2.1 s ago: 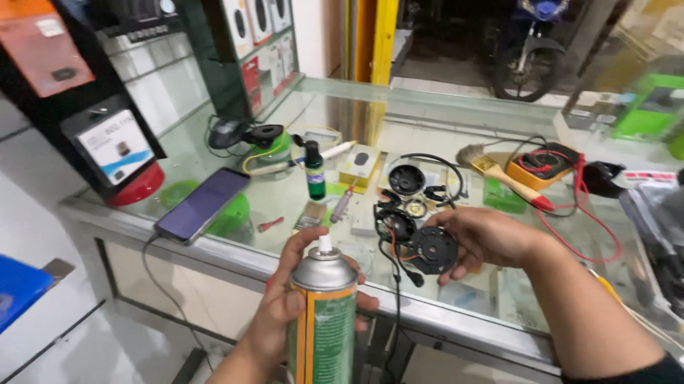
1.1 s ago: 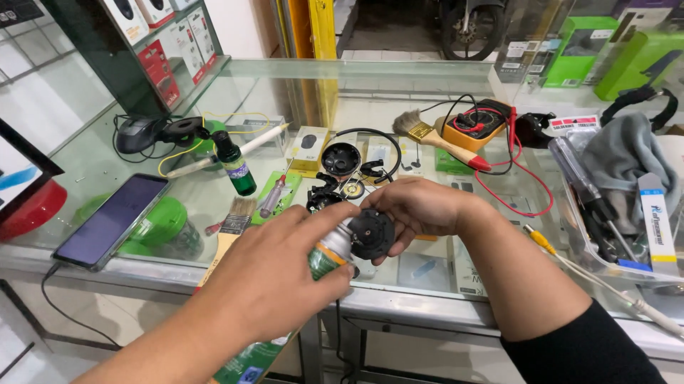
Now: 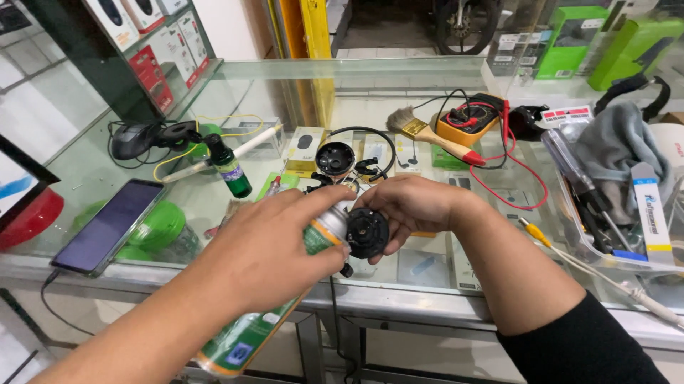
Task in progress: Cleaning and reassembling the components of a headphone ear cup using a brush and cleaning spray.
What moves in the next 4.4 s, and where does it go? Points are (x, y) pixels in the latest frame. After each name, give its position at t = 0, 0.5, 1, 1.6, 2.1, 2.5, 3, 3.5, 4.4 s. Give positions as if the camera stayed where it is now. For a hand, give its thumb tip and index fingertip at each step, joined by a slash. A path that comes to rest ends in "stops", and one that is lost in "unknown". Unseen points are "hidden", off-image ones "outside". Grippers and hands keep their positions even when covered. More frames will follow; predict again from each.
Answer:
green and orange spray can: (274, 299) (143, 158) (166, 184) stops
wooden brush with red tip: (216, 251) (216, 251) (216, 251) (216, 248) (251, 239) (335, 156) (334, 193) (326, 177) (333, 173)
round black headphone speaker plate: (366, 233) (366, 232) (367, 229) (367, 228) (366, 227) (377, 222) (382, 223) (376, 224) (378, 230)
left hand: (342, 249)/(351, 187) (130, 86)/outside (166, 152)/(70, 105) (223, 285)/(207, 230) (283, 266)/(277, 239) (361, 146)/(331, 178) (356, 186)/(325, 198) (343, 168)/(323, 178) (345, 161)/(343, 182)
right hand: (372, 207)/(352, 217) (373, 204)/(355, 221) (374, 206)/(354, 220) (375, 205)/(356, 219) (375, 204)/(355, 222) (381, 200)/(367, 207) (385, 202)/(363, 204) (381, 202)/(369, 204) (383, 206)/(367, 214)

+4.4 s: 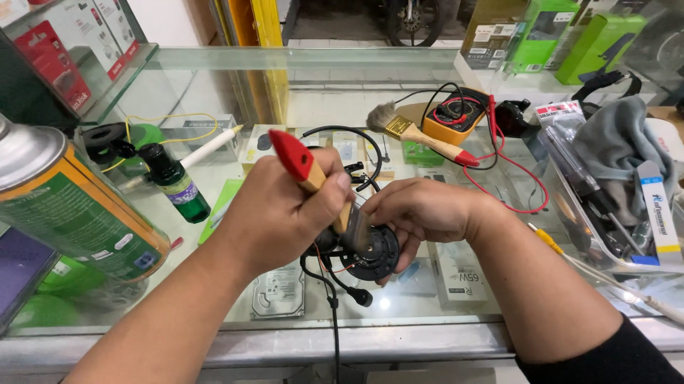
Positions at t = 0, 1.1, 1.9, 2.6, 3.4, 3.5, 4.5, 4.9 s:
wooden brush with red tip: (326, 197) (348, 245) (344, 271) (380, 245) (378, 231) (368, 209) (335, 199) (321, 205)
round black headphone speaker plate: (372, 253) (384, 261) (383, 262) (379, 273) (383, 266) (374, 255) (370, 252) (368, 253)
left hand: (341, 181)/(336, 206) (372, 251)/(346, 263) (364, 281)/(339, 282) (413, 261)/(382, 252) (413, 241)/(381, 253) (400, 216)/(356, 222) (363, 184)/(321, 214) (332, 186)/(328, 214)
right hand: (377, 225)/(356, 234) (373, 236)/(359, 255) (368, 235)/(353, 254) (386, 239)/(371, 259) (372, 162)/(350, 247) (372, 161)/(349, 243) (364, 174)/(343, 245) (374, 263)/(355, 252)

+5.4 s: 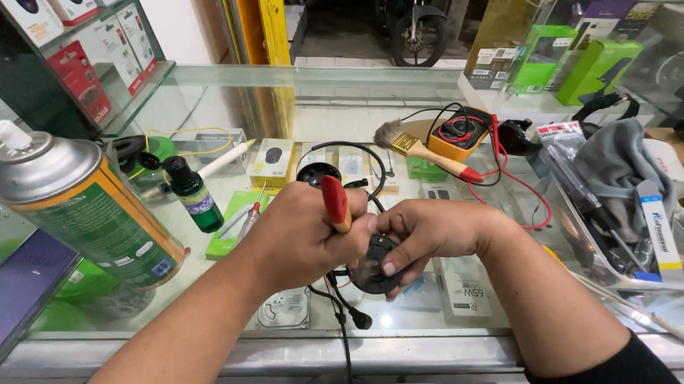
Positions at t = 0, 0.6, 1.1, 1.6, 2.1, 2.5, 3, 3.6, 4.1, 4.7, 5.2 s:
wooden brush with red tip: (346, 226) (326, 220) (330, 214) (344, 229) (361, 242) (340, 203) (372, 261) (365, 258) (370, 249) (353, 226) (354, 244)
round black headphone speaker plate: (376, 265) (375, 265) (374, 265) (380, 256) (380, 271) (376, 251) (386, 262) (398, 275) (395, 277) (381, 266) (389, 266)
left hand: (366, 223)/(328, 237) (345, 204)/(309, 229) (355, 198)/(323, 226) (383, 225)/(328, 234) (401, 244)/(349, 256) (373, 195)/(329, 216) (403, 257)/(389, 263) (394, 258)/(367, 270) (400, 250)/(366, 267) (382, 213)/(353, 240) (381, 239)/(368, 253)
right hand: (384, 274)/(365, 265) (391, 279)/(362, 265) (390, 280)/(364, 267) (384, 267)/(369, 253) (393, 271)/(374, 266) (382, 268)/(356, 251) (373, 208)/(368, 236) (383, 243)/(357, 244) (389, 244)/(368, 253) (390, 234)/(364, 243) (387, 241)/(356, 243)

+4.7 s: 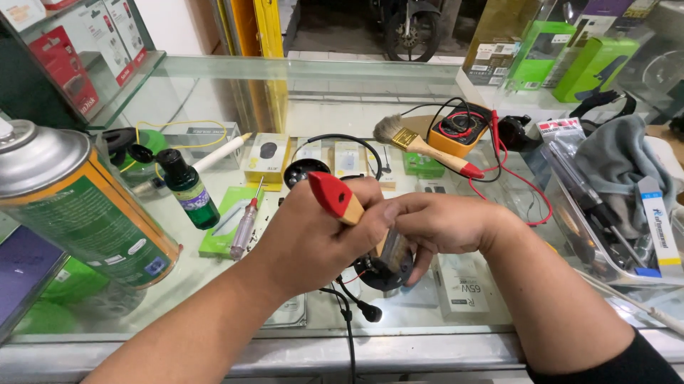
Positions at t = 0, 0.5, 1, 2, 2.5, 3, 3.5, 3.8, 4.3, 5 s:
green and orange spray can: (88, 213) (88, 213) (88, 213) (88, 213) (88, 213) (88, 213) (88, 213) (88, 213) (104, 210) (286, 324)
wooden brush with red tip: (361, 222) (361, 241) (393, 303) (342, 246) (350, 214) (285, 272) (251, 336) (224, 324) stops
round black headphone speaker plate: (385, 262) (392, 263) (394, 249) (386, 263) (384, 260) (383, 256) (385, 256) (385, 257) (381, 253) (379, 259)
left hand: (394, 208)/(361, 237) (392, 235)/(377, 250) (429, 297)/(391, 297) (394, 244)/(343, 256) (392, 206)/(332, 227) (321, 268)/(313, 237) outside/(258, 342) outside/(188, 338) (127, 176)/outside (352, 343)/(388, 264)
right hand: (394, 230)/(367, 240) (391, 237)/(359, 239) (382, 231)/(363, 241) (381, 236)/(358, 239) stops

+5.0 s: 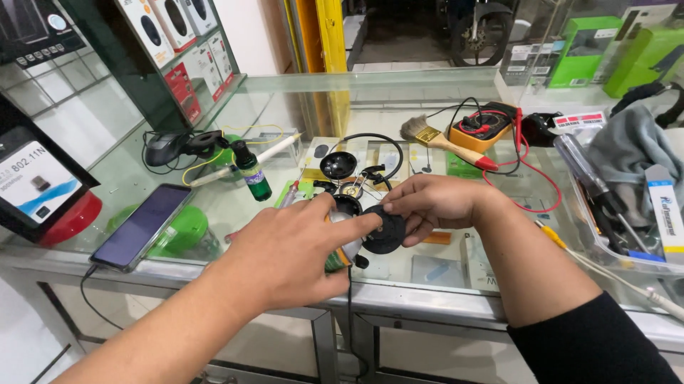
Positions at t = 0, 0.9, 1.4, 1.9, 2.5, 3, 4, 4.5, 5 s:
green and orange spray can: (305, 267) (316, 255) (322, 244) (326, 244) (316, 238) (201, 177) (212, 183) stops
wooden brush with red tip: (262, 260) (262, 260) (262, 260) (262, 260) (262, 260) (262, 260) (269, 252) (290, 205) (310, 159)
left hand: (340, 273)/(374, 222) (354, 267)/(392, 217) (356, 256)/(396, 211) (358, 262)/(401, 217) (353, 251)/(396, 204) (211, 143)/(116, 70) (258, 273)/(270, 226) (335, 183)/(324, 182) (312, 149)/(325, 152)
right hand: (387, 209)/(375, 222) (388, 210)/(375, 223) (394, 211)/(376, 218) (396, 213)/(376, 220) (392, 210)/(381, 222) (389, 209)/(374, 217) (389, 209)/(373, 219) (395, 208)/(374, 214) (385, 198)/(370, 210)

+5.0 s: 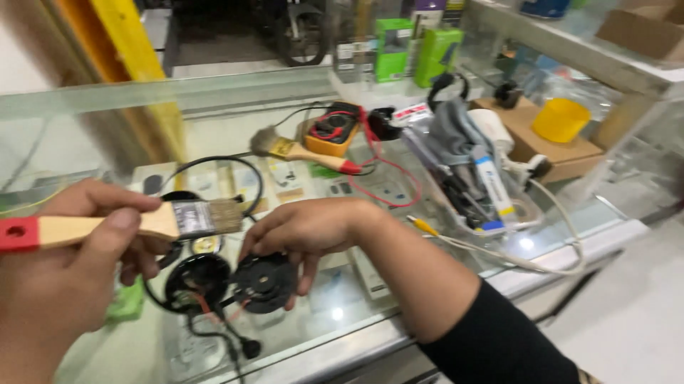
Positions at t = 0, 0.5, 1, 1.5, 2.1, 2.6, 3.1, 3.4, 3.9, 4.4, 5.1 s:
wooden brush with red tip: (128, 226) (170, 251) (184, 261) (282, 290) (289, 298) (277, 291) (278, 291) (277, 302) (268, 287) (223, 239) (280, 275)
round black headphone speaker plate: (264, 282) (279, 288) (279, 287) hidden hidden hidden hidden hidden hidden (282, 291) (297, 303)
left hand: (129, 210)/(152, 208) (200, 233)/(193, 257) (208, 243)/(168, 275) (294, 290)/(303, 289) (292, 311)/(279, 311) (312, 286)/(280, 293) (311, 289)/(272, 301) (314, 294)/(280, 307) (310, 286)/(273, 293) (270, 212)/(225, 259) (335, 283)/(273, 285)
right hand: (259, 252)/(242, 270) (279, 280)/(268, 285) (277, 280)/(257, 280) (311, 275)/(315, 259) (295, 281)/(277, 287) (298, 274)/(275, 284) (298, 279)/(272, 288) (293, 280)/(275, 288) (282, 281)/(277, 291) (265, 229)/(275, 275) (285, 268)/(280, 283)

